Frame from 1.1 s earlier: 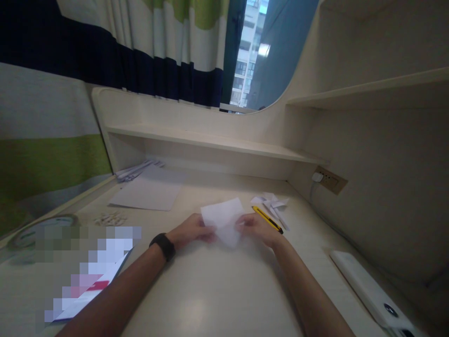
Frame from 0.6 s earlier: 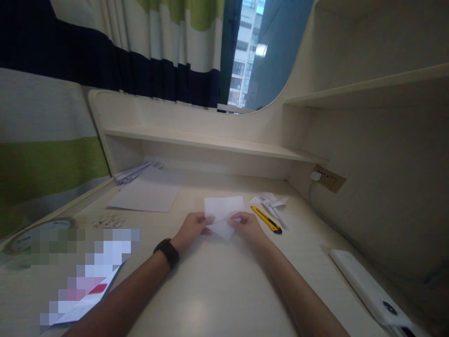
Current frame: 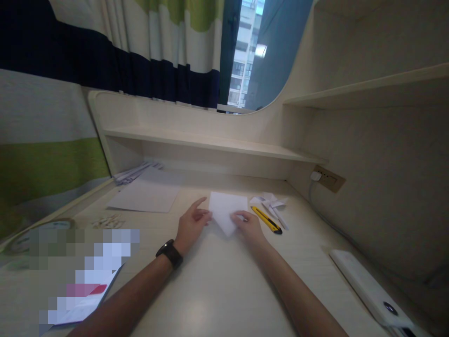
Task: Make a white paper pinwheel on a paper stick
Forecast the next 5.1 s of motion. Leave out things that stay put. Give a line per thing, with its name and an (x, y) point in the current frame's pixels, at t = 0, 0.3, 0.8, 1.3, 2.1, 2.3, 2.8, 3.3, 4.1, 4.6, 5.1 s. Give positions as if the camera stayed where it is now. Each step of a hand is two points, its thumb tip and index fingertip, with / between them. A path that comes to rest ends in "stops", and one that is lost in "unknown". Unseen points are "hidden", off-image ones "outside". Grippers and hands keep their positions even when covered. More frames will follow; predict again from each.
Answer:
folded white paper sheet: (227, 212) (226, 211) (226, 212) (224, 216) (222, 215) (222, 216) (224, 217) (227, 222) (225, 217) stops
left hand: (212, 212)/(208, 200) (212, 212)/(211, 212) (212, 212)/(211, 213) (207, 209)/(205, 210) (205, 207)/(202, 208) (205, 207)/(202, 208) (205, 209)/(203, 210) (211, 217)/(210, 217) (215, 216)/(212, 217) (211, 215)/(209, 216) (211, 212)/(211, 216)
right hand: (231, 216)/(231, 216) (230, 216)/(230, 216) (231, 216)/(231, 216) (236, 216)/(237, 211) (236, 216)/(239, 206) (237, 214)/(237, 210) (243, 220)/(236, 210) (241, 229)/(240, 228) (237, 216)/(241, 216) (241, 227)/(242, 225) (235, 221)/(237, 220)

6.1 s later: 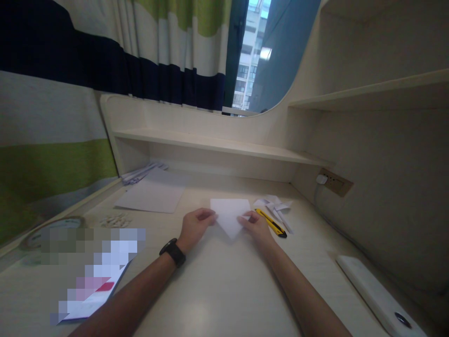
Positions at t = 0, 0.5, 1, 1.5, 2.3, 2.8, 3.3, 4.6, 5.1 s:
folded white paper sheet: (229, 214) (229, 215) (230, 212) (231, 213) (217, 226) (216, 226) (215, 226) (217, 229) (217, 229)
left hand: (217, 215)/(215, 215) (216, 215)/(216, 217) (214, 213)/(214, 212) (216, 213)/(208, 207) (204, 226)/(202, 221) (204, 226)/(202, 222) (201, 224)/(200, 220) (217, 259)/(213, 239) (217, 258)/(214, 240)
right hand: (239, 218)/(242, 219) (239, 218)/(242, 219) (240, 216)/(250, 202) (243, 215)/(244, 216) (227, 238)/(224, 227) (222, 244)/(218, 230) (222, 250)/(215, 235) (229, 246)/(221, 232) (235, 244)/(228, 231)

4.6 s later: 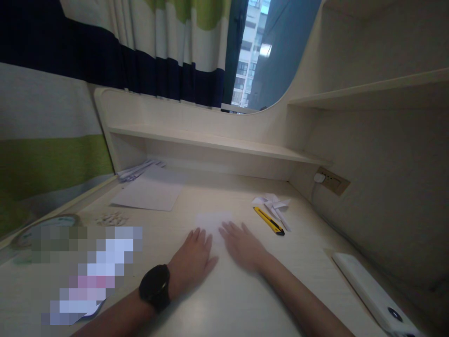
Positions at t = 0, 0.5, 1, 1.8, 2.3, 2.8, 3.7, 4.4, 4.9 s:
left hand: (215, 257)/(212, 237) (215, 256)/(212, 238) (212, 258)/(216, 254) (209, 262)/(219, 252) (210, 259)/(217, 258) (215, 253)/(220, 237) (214, 256)/(220, 237) (211, 260)/(216, 247) (212, 260)/(218, 251)
right hand: (228, 244)/(219, 230) (234, 241)/(227, 229) (222, 261)/(211, 249) (226, 253)/(218, 243) (237, 239)/(232, 230) (229, 251)/(221, 240) (228, 248)/(220, 236) (237, 239)/(230, 230) (236, 240)/(229, 230)

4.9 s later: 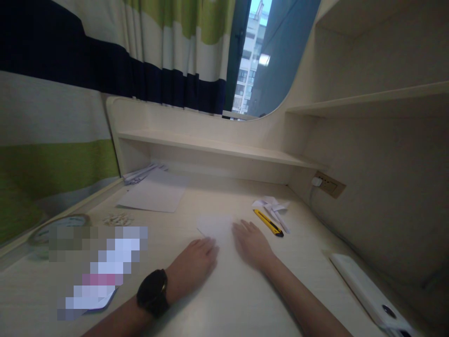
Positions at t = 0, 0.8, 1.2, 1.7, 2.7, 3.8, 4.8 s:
folded white paper sheet: (218, 228) (218, 228) (218, 228) (214, 228) (216, 231) (217, 224) (212, 218)
right hand: (236, 240)/(230, 231) (234, 245)/(226, 234) (237, 239)/(230, 232) (229, 237)/(225, 225) (220, 249)/(226, 238) (222, 242)/(221, 236) (227, 219)/(232, 214)

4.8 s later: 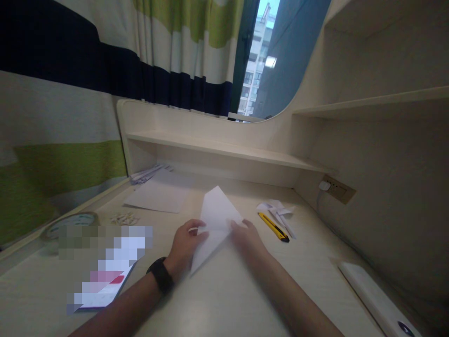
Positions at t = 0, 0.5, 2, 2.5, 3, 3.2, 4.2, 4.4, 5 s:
folded white paper sheet: (217, 220) (221, 227) (238, 248) (231, 257) (234, 273) (232, 275) (207, 271) (205, 270) (202, 275)
left hand: (209, 233)/(205, 228) (210, 222)/(202, 216) (213, 234)/(217, 232) (216, 235)/(214, 237) (224, 234)/(219, 238) (224, 234)/(219, 241) (212, 233)/(211, 237) (211, 236)/(212, 239) (208, 247)/(214, 243)
right hand: (231, 222)/(237, 217) (231, 232)/(229, 231) (252, 243)/(246, 238) (254, 252)/(243, 244) (225, 254)/(235, 263) (225, 254)/(232, 263) (214, 263)/(208, 248) (213, 265)/(208, 248) (216, 265)/(211, 261)

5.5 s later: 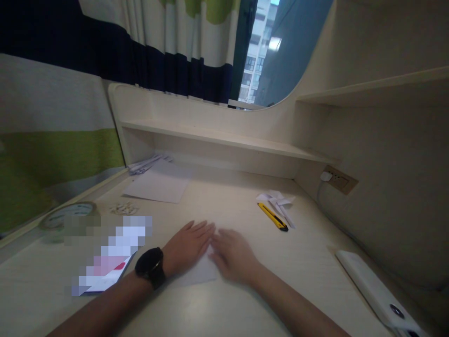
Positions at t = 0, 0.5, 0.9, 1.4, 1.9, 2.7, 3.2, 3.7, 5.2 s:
folded white paper sheet: (202, 264) (202, 264) (202, 264) (202, 264) (202, 264) (202, 264) (202, 264) (202, 264) (194, 252)
left hand: (209, 243)/(217, 231) (207, 243)/(216, 229) (209, 242)/(216, 233) (208, 243)/(210, 239) (198, 310)/(215, 286) (200, 308)/(217, 288) (198, 308)/(216, 286) (197, 305)/(214, 287) (192, 298)/(207, 285)
right hand: (212, 257)/(210, 248) (210, 281)/(211, 258) (214, 301)/(210, 270) (218, 303)/(211, 299) (220, 280)/(213, 275) (222, 229)/(217, 223) (226, 247)/(216, 236) (225, 299)/(206, 281) (212, 258)/(204, 244)

